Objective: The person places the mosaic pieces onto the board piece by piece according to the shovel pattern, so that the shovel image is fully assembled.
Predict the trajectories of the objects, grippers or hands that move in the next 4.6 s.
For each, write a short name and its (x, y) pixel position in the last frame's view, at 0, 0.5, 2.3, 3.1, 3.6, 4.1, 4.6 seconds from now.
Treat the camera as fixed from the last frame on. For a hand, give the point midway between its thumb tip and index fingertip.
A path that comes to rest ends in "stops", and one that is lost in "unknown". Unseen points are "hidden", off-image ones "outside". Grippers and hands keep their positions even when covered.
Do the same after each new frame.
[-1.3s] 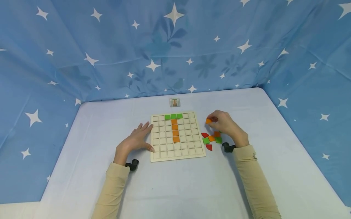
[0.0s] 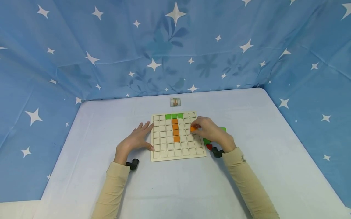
orange square tile: (193, 130) (187, 135) (183, 139) stops
right hand: (194, 131) (189, 137) (185, 140) (188, 137) (194, 135) (204, 135) (210, 135)

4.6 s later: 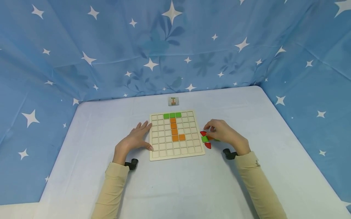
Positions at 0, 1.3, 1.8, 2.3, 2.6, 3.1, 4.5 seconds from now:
orange square tile: (210, 138) (210, 134) (210, 135) (208, 135) (205, 134) (198, 135) (184, 138)
right hand: (208, 133) (213, 136) (212, 136) (209, 134) (207, 134) (201, 135) (188, 137)

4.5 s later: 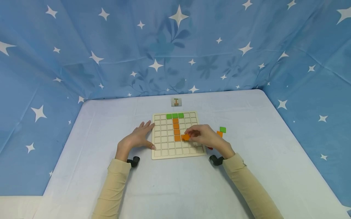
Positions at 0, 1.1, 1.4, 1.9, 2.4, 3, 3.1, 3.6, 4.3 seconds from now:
orange square tile: (186, 137) (177, 137) (173, 138) stops
right hand: (190, 137) (180, 137) (175, 138) (174, 139) (174, 140) (183, 137) (185, 137) (198, 137) (216, 137)

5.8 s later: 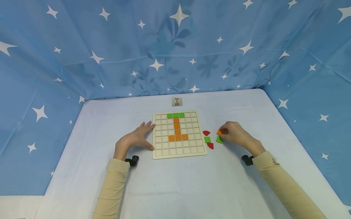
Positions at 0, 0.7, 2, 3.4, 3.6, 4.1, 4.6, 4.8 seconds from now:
orange square tile: (219, 133) (214, 132) (193, 136) (180, 143) stops
right hand: (223, 135) (217, 134) (196, 137) (181, 145) (181, 145) (181, 145) (186, 144) (190, 142)

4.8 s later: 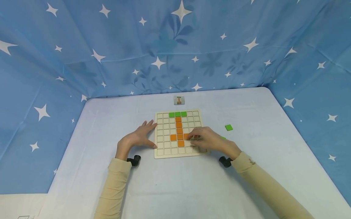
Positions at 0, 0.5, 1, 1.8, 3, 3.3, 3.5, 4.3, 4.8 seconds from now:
green square tile: hidden hidden (209, 140) (210, 140) (205, 139) (201, 140) (198, 140) (191, 142) (188, 142)
right hand: (192, 142) (203, 139) (210, 137) (213, 141) (207, 141) (203, 141) (200, 142) (192, 144) (189, 145)

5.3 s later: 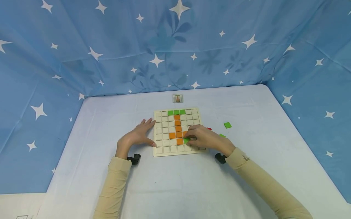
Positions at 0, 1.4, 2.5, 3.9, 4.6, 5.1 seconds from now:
green square tile: (222, 136) (222, 136) (221, 137) (210, 134) (201, 134) (195, 135)
right hand: (188, 143) (219, 133) (224, 139) (214, 136) (203, 136) (197, 137)

